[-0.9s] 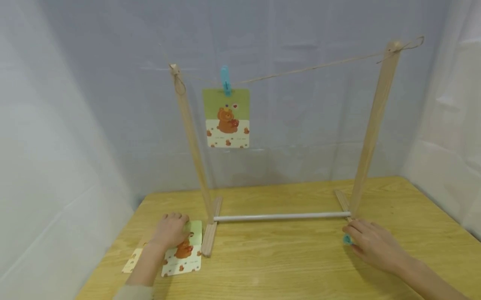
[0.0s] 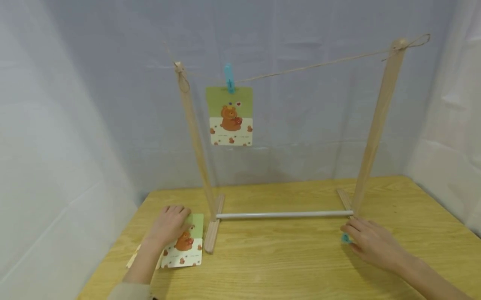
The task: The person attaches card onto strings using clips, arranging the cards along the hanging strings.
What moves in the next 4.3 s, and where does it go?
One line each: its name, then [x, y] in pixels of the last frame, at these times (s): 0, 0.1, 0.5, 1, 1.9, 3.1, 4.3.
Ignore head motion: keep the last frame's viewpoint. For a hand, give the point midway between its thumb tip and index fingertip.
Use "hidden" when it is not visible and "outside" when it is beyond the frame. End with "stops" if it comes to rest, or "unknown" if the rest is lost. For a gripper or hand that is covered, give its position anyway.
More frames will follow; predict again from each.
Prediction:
green bear card: [184, 241] [184, 241] [181, 242] [180, 240] [179, 233] [185, 219] [214, 221]
left hand: [187, 218] [187, 217] [186, 216] [181, 212] [178, 205] [179, 207] [202, 208]

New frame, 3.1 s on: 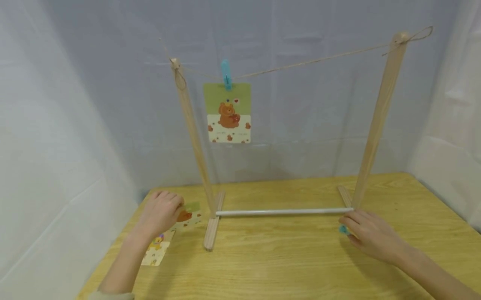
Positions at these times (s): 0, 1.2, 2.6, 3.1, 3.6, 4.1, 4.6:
green bear card: [184, 216] [213, 218] [245, 216] [256, 212] [265, 206] [269, 203] [273, 195]
blue clothespin: [343, 229] [344, 229] [340, 226] [342, 226] [339, 224] [329, 218] [327, 210]
left hand: [178, 205] [201, 205] [236, 204] [242, 200] [253, 196] [259, 193] [264, 187]
right hand: [333, 224] [334, 224] [330, 221] [330, 221] [326, 218] [318, 213] [319, 206]

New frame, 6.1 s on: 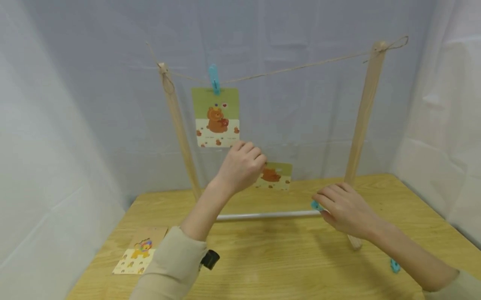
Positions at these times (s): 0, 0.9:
green bear card: [271, 176] [270, 165]
blue clothespin: [316, 205] [319, 193]
left hand: [255, 161] [256, 150]
right hand: [308, 203] [311, 191]

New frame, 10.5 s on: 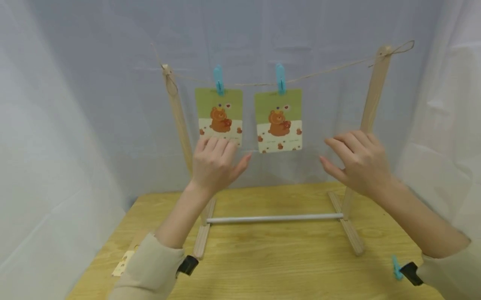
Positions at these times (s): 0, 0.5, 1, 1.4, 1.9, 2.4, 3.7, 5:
left hand: [234, 152] [218, 166] [209, 180] [206, 190] [206, 198] [202, 203] [193, 207] [190, 205]
right hand: [314, 148] [337, 165] [350, 185] [354, 197] [358, 207] [364, 216] [373, 241] [368, 241]

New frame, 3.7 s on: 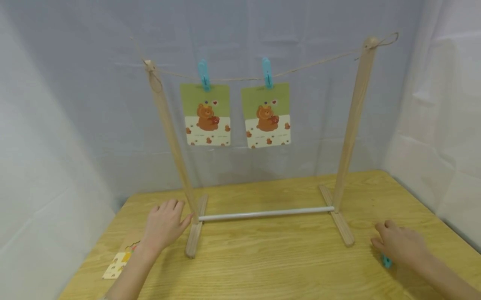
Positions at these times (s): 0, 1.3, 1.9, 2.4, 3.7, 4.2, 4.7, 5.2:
blue clothespin: [387, 261] hidden hidden [360, 232] [341, 222] [340, 222] [341, 224] [339, 226]
left hand: [183, 209] [180, 207] [180, 208] [177, 209] [151, 219] [151, 225] [150, 231] [150, 234]
right hand: [364, 233] [358, 233] [357, 231] [347, 220] [336, 221] [337, 220] [336, 223] [334, 226]

